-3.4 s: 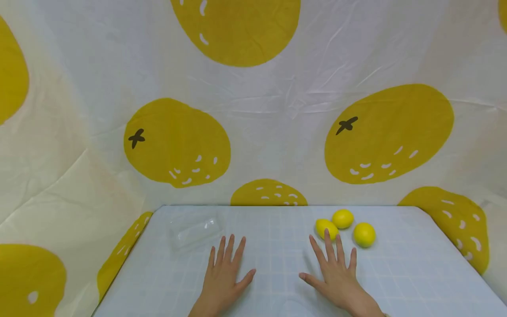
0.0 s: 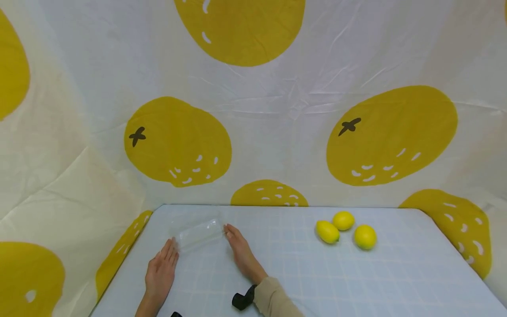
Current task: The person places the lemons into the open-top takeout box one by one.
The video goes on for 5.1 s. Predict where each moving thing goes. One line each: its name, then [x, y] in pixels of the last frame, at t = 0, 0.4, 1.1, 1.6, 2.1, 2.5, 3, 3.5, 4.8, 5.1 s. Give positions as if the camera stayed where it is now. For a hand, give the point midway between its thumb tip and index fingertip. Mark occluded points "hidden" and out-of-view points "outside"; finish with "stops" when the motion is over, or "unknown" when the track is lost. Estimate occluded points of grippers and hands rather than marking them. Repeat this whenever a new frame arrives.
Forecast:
clear plastic takeout box: [197, 232] [200, 233] [209, 234] [218, 236] [228, 240] [242, 241] [258, 244] [269, 245] [288, 266] [289, 268]
left hand: [161, 248] [163, 247] [173, 248] [182, 250] [193, 250] [207, 247] [224, 242] [239, 233] [272, 236] [274, 237]
right hand: [225, 232] [226, 234] [238, 242] [246, 248] [259, 253] [273, 257] [290, 262] [298, 269] [284, 303] [281, 307]

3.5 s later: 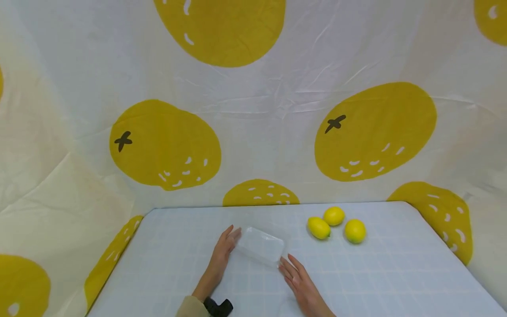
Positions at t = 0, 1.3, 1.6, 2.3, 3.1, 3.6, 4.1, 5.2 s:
clear plastic takeout box: [261, 244] [280, 264] stops
yellow lemon: [318, 228] [318, 228] [318, 228] [318, 228] [318, 228] [318, 228] [318, 228] [312, 237]
left hand: [231, 233] [264, 235] [265, 235] [260, 230] [257, 236] [265, 264] [264, 272] [263, 274]
right hand: [290, 266] [276, 301] [273, 304] unknown

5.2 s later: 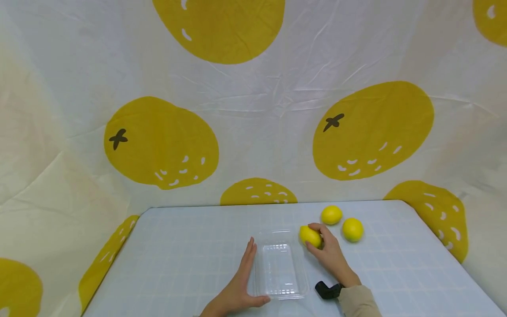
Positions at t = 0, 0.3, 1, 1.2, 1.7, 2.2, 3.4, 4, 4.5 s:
yellow lemon: [311, 236] [316, 239] [319, 239] [319, 240] [320, 241] [321, 239] [292, 229] [274, 249] [270, 252]
right hand: [308, 237] [311, 238] [315, 240] [317, 240] [316, 242] [317, 239] [283, 231] [266, 256] [265, 258]

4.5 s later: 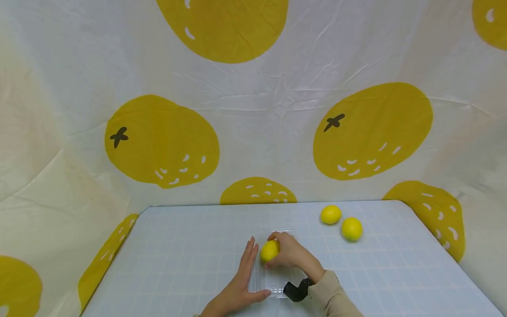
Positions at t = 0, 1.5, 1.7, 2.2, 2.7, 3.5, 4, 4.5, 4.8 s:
right hand: [266, 257] [274, 253] [276, 251] [293, 237] [335, 215] [348, 224] [350, 226] [347, 227] [342, 227]

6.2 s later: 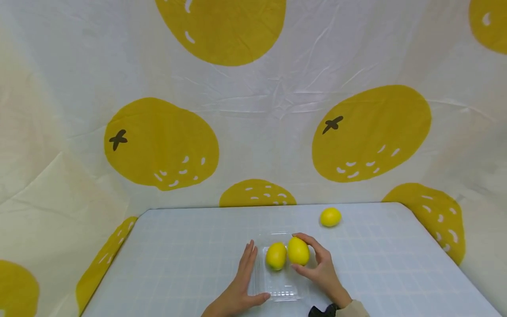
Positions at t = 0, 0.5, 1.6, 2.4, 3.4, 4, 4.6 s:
yellow lemon: [298, 251] [290, 257] [288, 263] stops
right hand: [295, 253] [285, 260] [279, 267] [279, 265] [331, 212] [327, 216] [331, 218]

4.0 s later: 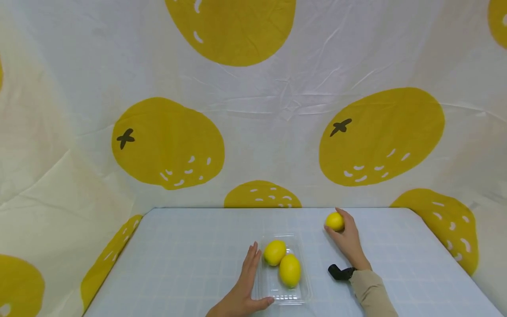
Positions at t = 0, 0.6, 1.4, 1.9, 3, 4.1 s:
yellow lemon: [335, 222] [339, 224] [319, 219] [279, 259] [273, 285] [275, 284]
right hand: [333, 220] [337, 222] [316, 220] [276, 263] [267, 286] [263, 282]

